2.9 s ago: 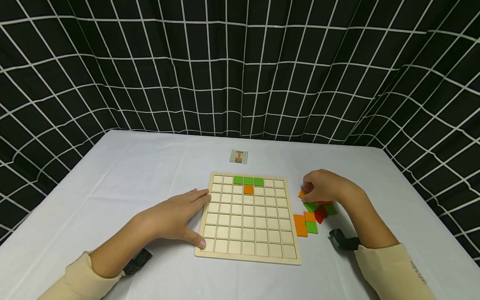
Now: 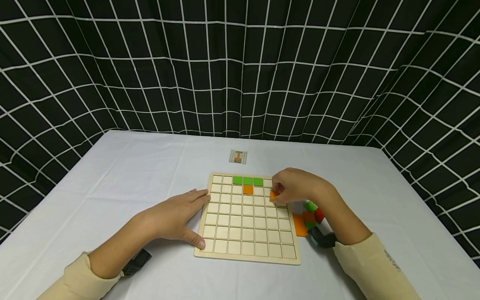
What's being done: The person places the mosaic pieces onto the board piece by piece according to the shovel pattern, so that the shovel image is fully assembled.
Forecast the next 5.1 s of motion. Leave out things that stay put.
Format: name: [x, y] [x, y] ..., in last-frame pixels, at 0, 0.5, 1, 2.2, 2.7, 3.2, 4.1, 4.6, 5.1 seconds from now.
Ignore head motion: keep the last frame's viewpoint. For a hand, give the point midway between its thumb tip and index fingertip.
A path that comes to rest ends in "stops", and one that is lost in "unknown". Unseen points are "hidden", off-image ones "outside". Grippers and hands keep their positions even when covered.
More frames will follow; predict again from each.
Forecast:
orange square mosaic tile: [273, 196] [264, 197] [256, 198] [246, 198] stops
right hand: [280, 200] [272, 199] [264, 201] [256, 201] [256, 202] [267, 201] [320, 202] stops

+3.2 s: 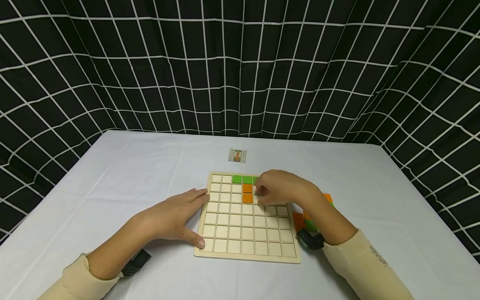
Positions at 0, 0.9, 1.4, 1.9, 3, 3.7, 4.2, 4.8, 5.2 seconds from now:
orange square mosaic tile: [315, 196] [314, 197] [314, 195] [312, 195] [297, 197] [281, 201] [268, 205] [255, 206] [249, 208]
right hand: [267, 200] [320, 200] [320, 200] [318, 200] [304, 202] [289, 205] [275, 209] [264, 210] [260, 211]

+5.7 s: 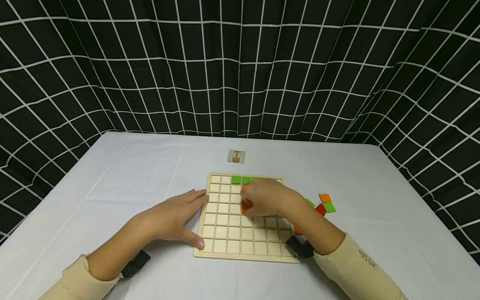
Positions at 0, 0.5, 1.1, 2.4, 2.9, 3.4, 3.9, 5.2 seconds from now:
orange square mosaic tile: [308, 215] [308, 215] [308, 215] [307, 215] [303, 206] [277, 205] [269, 213] [240, 219]
right hand: [255, 212] [268, 214] [314, 218] [315, 220] [312, 207] [289, 207] [281, 214] [254, 217]

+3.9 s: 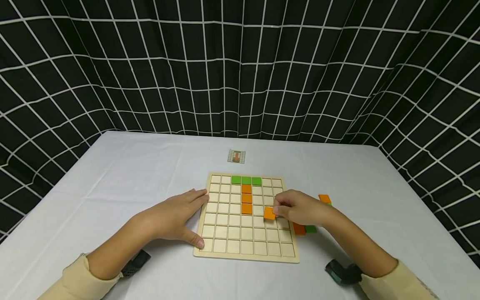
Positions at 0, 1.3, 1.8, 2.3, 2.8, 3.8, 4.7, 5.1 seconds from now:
orange square mosaic tile: [269, 213] [240, 219] [237, 219] stops
right hand: [281, 214] [254, 217] [249, 219] [249, 219] [242, 219] [320, 197] [339, 203] [336, 199]

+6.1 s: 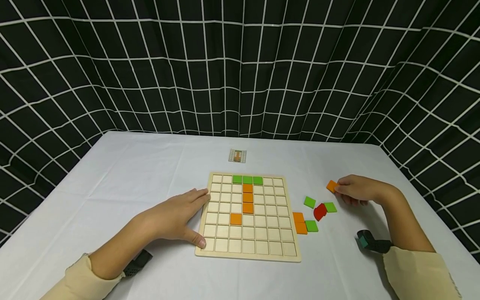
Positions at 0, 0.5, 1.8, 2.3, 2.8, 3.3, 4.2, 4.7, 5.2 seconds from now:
orange square mosaic tile: [332, 187] [328, 187] [314, 193] [306, 196] [297, 201] [285, 208] [266, 215] [256, 217] [249, 218]
right hand: [341, 196] [337, 190] [325, 193] [317, 195] [308, 199] [297, 205] [277, 212] [267, 215] [261, 216]

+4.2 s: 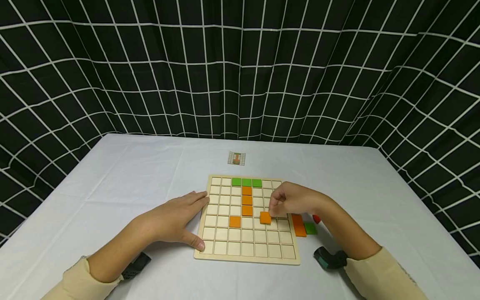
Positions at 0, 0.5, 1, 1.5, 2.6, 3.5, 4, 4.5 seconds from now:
orange square mosaic tile: [265, 217] [255, 219] [248, 220] stops
right hand: [276, 214] [266, 217] [260, 218] [259, 220] [271, 216] [308, 224] stops

